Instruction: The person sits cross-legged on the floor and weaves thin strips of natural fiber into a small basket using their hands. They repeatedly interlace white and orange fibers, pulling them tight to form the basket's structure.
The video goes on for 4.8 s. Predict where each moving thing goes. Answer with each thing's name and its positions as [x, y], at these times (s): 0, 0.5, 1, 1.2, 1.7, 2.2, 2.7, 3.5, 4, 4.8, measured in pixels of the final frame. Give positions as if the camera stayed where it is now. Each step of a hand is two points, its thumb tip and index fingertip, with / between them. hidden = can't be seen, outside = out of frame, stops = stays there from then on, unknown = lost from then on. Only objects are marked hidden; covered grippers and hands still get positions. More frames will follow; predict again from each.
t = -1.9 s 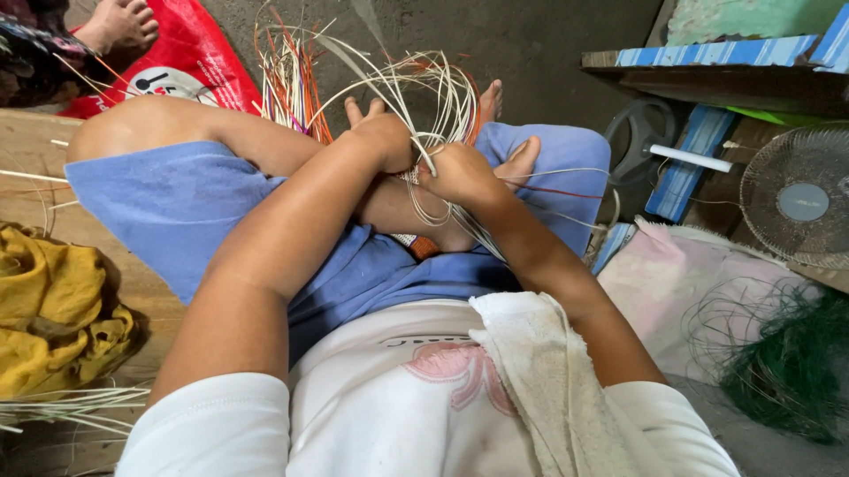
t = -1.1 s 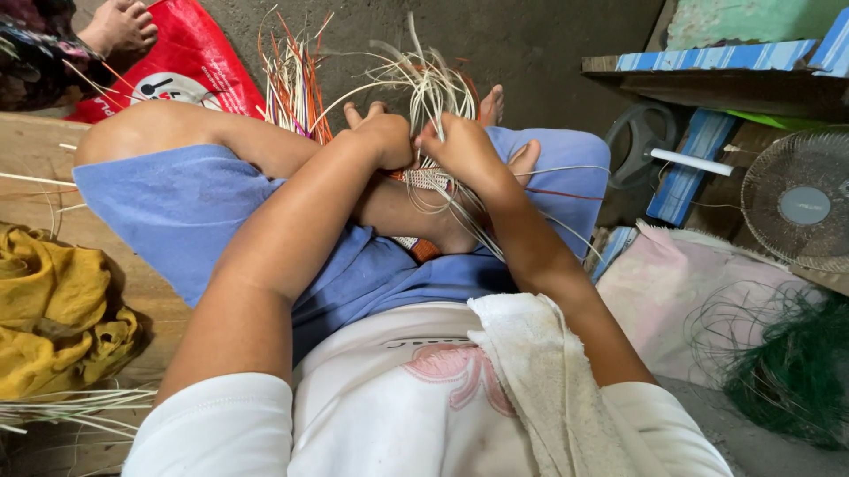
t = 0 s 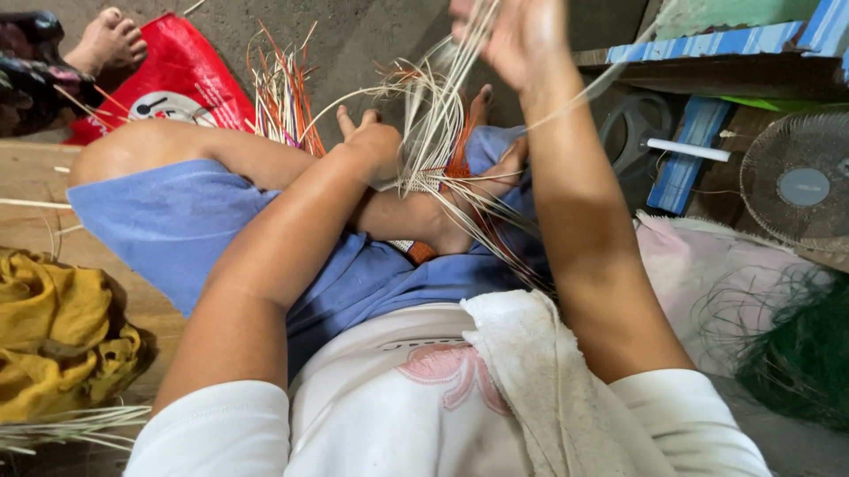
partly woven white and orange fiber basket: [428, 178] [424, 177] [425, 179] [424, 177] [425, 172] [437, 171] [439, 172] [424, 179] [431, 181] [412, 174]
left hand: [411, 167]/[402, 163] [405, 148]/[404, 135] [399, 164]/[394, 148] [400, 171]/[392, 145] [413, 160]/[406, 138] [389, 152]/[393, 140] [413, 168]/[391, 150] [403, 163]/[388, 154] [411, 174]/[389, 166] [411, 170]/[397, 137]
right hand: outside [386, 180]/[399, 159] [423, 203]/[419, 168] [403, 204]/[409, 162] [478, 150]/[443, 134] [371, 191]/[368, 161] [311, 342]/[290, 337] [449, 179]/[429, 174] outside [416, 180]/[426, 172]

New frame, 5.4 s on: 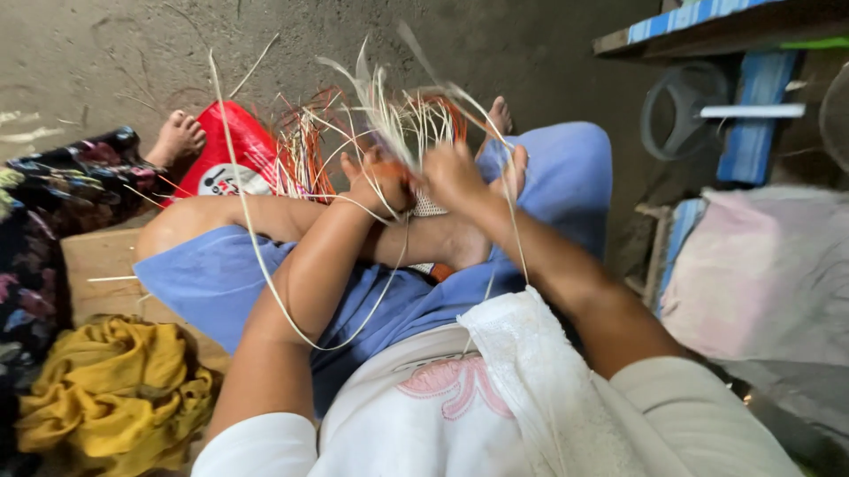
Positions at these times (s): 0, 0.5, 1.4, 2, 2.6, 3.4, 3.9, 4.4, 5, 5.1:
right hand: [416, 183]/[427, 176] [418, 180]/[431, 177] [423, 176]/[435, 168] [417, 158]/[429, 154] [426, 200]/[438, 194] [434, 184]/[440, 152] [429, 210]/[442, 200] [429, 182]/[443, 169] [419, 136]/[438, 125] [422, 161]/[446, 153]

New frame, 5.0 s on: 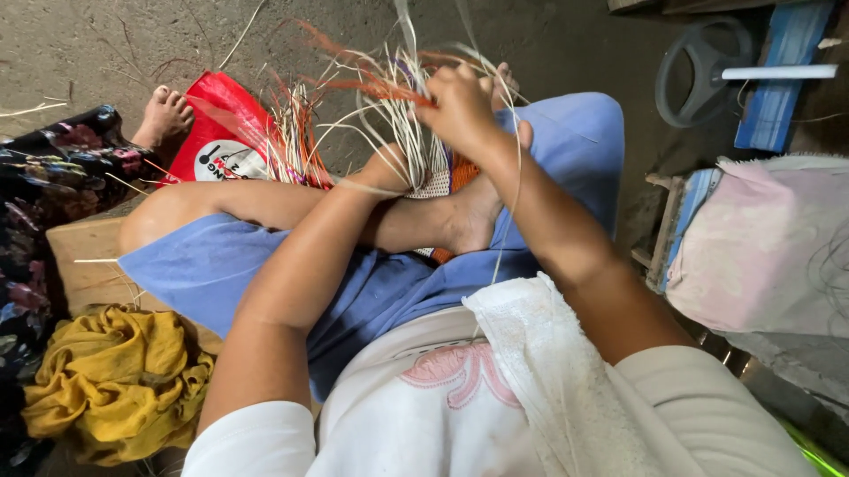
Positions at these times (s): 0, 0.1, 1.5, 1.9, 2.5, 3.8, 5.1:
right hand: [413, 117]/[433, 105] [418, 144]/[442, 135] [486, 153]/[474, 120] [421, 128]/[436, 126] [437, 174]/[450, 166] [434, 159]/[457, 145] [439, 187]/[451, 175]

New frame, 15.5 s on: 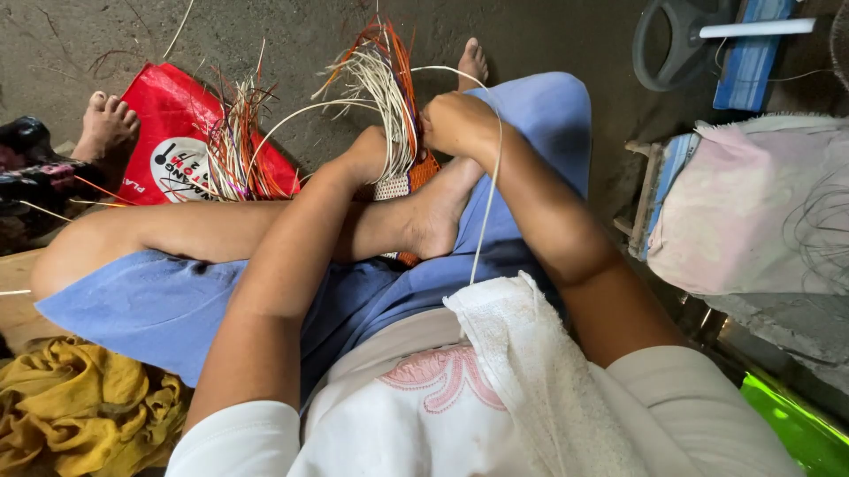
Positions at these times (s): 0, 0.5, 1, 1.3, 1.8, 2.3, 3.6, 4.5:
right hand: [430, 141]/[442, 137] [425, 173]/[429, 157] [433, 164]/[427, 156] [434, 162]/[435, 152] [437, 166]/[440, 155] [442, 153]/[444, 149] [429, 150]/[427, 146] [415, 141]/[405, 107]

